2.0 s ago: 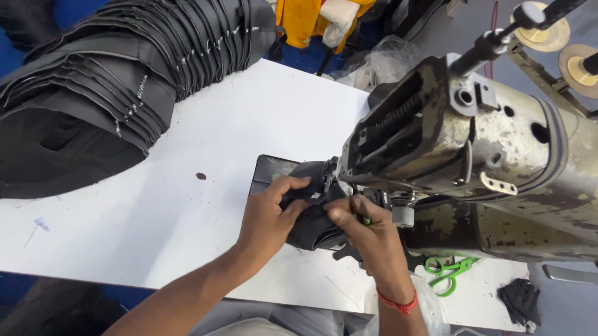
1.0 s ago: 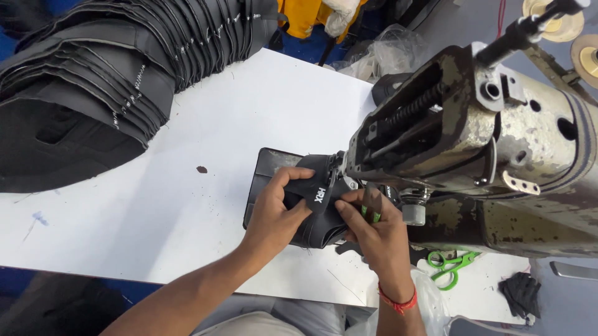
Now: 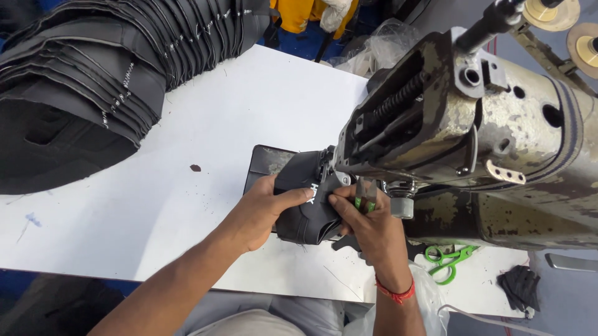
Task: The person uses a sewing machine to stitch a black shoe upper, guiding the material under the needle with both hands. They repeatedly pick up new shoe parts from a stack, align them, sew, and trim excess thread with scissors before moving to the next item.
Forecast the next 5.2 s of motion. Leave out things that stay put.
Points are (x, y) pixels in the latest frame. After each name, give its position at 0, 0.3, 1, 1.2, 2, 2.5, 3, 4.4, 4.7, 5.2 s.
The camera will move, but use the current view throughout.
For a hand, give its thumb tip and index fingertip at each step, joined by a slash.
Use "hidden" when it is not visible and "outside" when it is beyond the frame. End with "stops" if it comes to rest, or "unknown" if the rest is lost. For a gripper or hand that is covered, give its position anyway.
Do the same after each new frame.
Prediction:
black shoe upper with HRX logo: (306, 199) (306, 197) (306, 196) (306, 196) (307, 197) (306, 198) (305, 180) (305, 169) (302, 169) (303, 164)
green-handled thread snips: (365, 198) (366, 199) (369, 199) (367, 197) (366, 201) (363, 204) (367, 187) (336, 220) (347, 219) (344, 216)
left hand: (307, 192)/(313, 185) (313, 195)/(313, 190) (305, 193)/(309, 186) (307, 196)/(306, 190) (310, 193)/(307, 193) (309, 195)/(306, 191) (312, 175)/(312, 165) (316, 168)/(316, 149) (312, 168)/(303, 146) (299, 144)/(303, 147)
right hand: (335, 199)/(336, 199) (336, 197)/(338, 197) (335, 198)/(338, 194) (334, 197)/(337, 196) (336, 194)/(343, 178) (336, 197)/(342, 180) (346, 194)/(342, 172) (334, 216)/(333, 186) (338, 209)/(338, 180) (332, 203)/(335, 179)

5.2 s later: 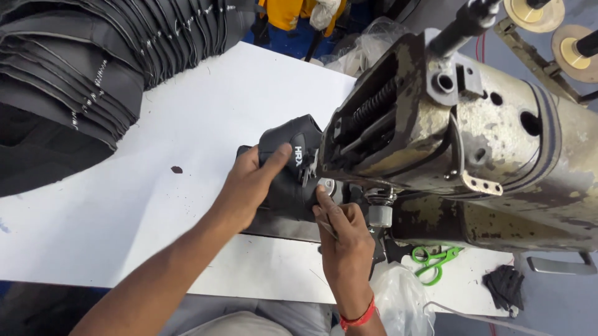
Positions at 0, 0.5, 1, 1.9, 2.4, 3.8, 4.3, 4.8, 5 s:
black shoe upper with HRX logo: (292, 169) (272, 185) (278, 198) (290, 193) (298, 172) (285, 145) stops
green-handled thread snips: (327, 226) (313, 241) (310, 230) (328, 220) (324, 225) hidden hidden hidden hidden
plain black shoe upper: (42, 149) (42, 149) (42, 149) (42, 149) (42, 149) (42, 149) (26, 180) (169, 233) (219, 203)
left hand: (282, 152)/(287, 155) (287, 255)/(292, 228) (281, 170)/(283, 142) (286, 196)/(287, 164) (292, 156)/(311, 142) unknown
right hand: (316, 213)/(319, 188) (327, 230)/(313, 199) (334, 225)/(312, 194) (324, 202)/(318, 184) (332, 201)/(325, 185) (385, 191)/(384, 190) (383, 178)/(385, 176) (388, 184)/(388, 187) (381, 191)/(381, 191)

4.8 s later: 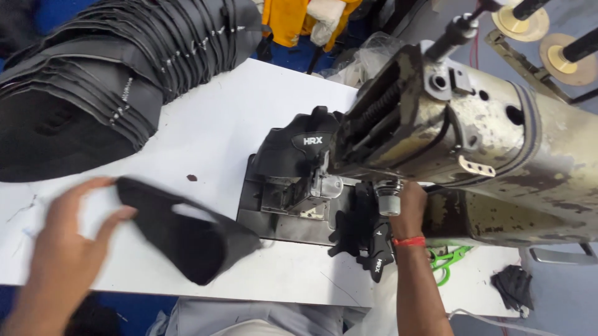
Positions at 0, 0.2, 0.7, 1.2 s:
plain black shoe upper: (187, 231) (233, 202) (222, 204) (227, 206)
left hand: (125, 214)/(94, 183) (214, 251)/(204, 214) (244, 263)/(232, 230) (245, 243)/(230, 233)

